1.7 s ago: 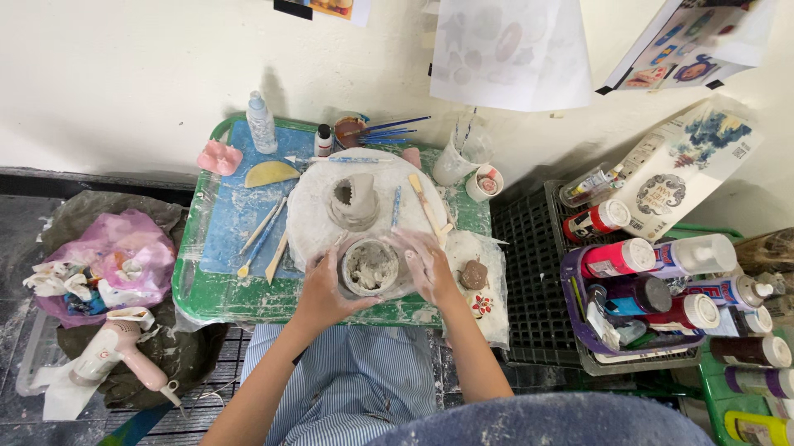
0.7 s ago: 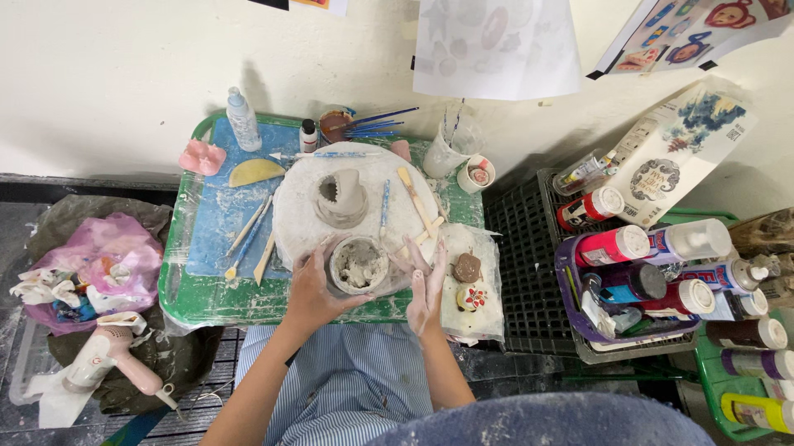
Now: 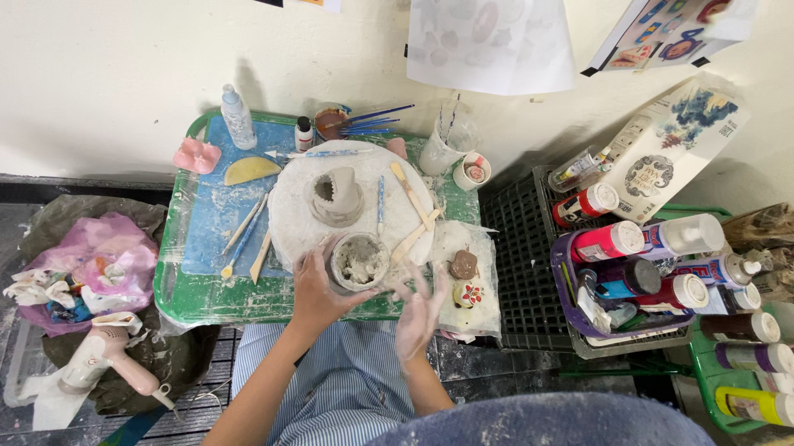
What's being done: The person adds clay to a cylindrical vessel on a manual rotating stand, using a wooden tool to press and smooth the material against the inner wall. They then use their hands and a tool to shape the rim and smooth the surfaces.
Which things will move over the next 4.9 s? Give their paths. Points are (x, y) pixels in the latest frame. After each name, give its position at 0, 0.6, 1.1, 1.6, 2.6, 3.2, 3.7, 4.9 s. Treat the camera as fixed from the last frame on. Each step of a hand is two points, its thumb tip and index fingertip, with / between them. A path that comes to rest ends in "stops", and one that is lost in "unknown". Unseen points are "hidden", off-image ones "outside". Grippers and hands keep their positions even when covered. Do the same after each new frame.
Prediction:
clear plastic tub of clay: (359, 261) (359, 263) (358, 263) (360, 264) (359, 264) (347, 267) (329, 258) (348, 258)
wooden tool with yellow tip: (409, 193) (409, 193) (409, 193) (409, 193) (409, 193) (409, 193) (409, 207) (387, 258)
left hand: (375, 295)/(335, 236) (375, 296)/(335, 238) (377, 294)/(335, 238) (377, 295)/(336, 239) (373, 298)/(334, 239) (365, 295)/(322, 245) (352, 285)/(302, 234) (356, 289)/(324, 229)
right hand: (423, 293)/(442, 264) (411, 289)/(436, 265) (399, 284)/(428, 262) (398, 296)/(412, 277) (412, 273)/(412, 251) (429, 248)/(419, 230) (418, 229)/(425, 209) (401, 269)/(396, 269)

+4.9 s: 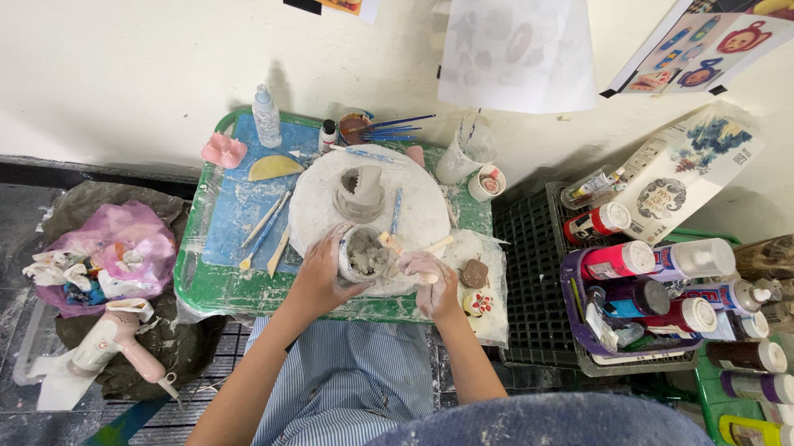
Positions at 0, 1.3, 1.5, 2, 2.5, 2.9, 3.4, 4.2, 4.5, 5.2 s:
clear plastic tub of clay: (365, 254) (366, 256) (363, 257) (342, 251) (340, 255) (347, 263) (357, 265) (356, 262) (356, 262) (297, 266)
wooden tool with yellow tip: (407, 255) (393, 259) (416, 243) (387, 256) (405, 263) (447, 227) (406, 214) stops
left hand: (371, 285)/(344, 224) (367, 288)/(346, 238) (372, 286)/(344, 233) (364, 279)/(325, 229) (356, 287)/(320, 234) (371, 288)/(326, 241) (379, 292)/(337, 241) (380, 292)/(333, 242) (379, 292)/(332, 235) (334, 286)/(267, 235)
right hand: (417, 268)/(411, 268) (439, 225)/(420, 241) (465, 239)/(444, 247) (443, 266)/(429, 277) (463, 270)/(448, 285) (457, 255)/(445, 249) (410, 264)/(401, 241) (409, 296)/(409, 267) (384, 290)/(391, 256) (394, 283)/(404, 262)

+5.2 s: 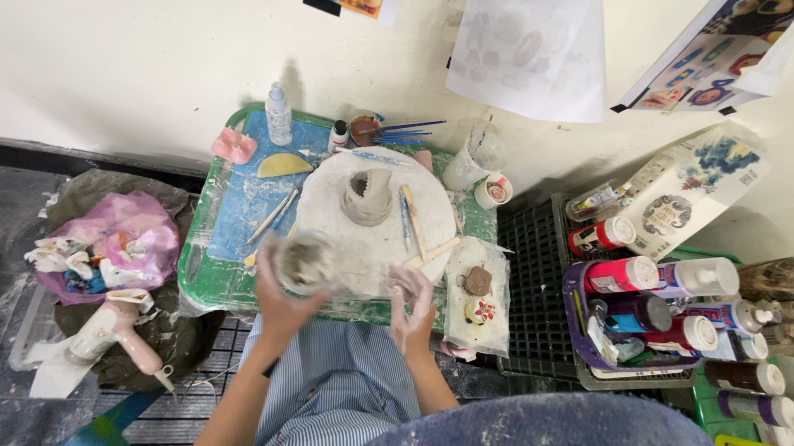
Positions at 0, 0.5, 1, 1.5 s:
clear plastic tub of clay: (303, 265) (223, 241) (226, 219) (221, 222)
wooden tool with yellow tip: (414, 221) (411, 205) (399, 198) (394, 192)
gray clay vessel with toothed rim: (366, 197) (360, 206) (358, 222) (364, 227)
left hand: (339, 287)/(275, 233) (258, 250)/(183, 225) (259, 232)/(193, 209) (256, 238)/(182, 210)
right hand: (397, 287)/(408, 267) (411, 278)/(418, 265) (394, 251)/(408, 226) (404, 252)/(415, 229)

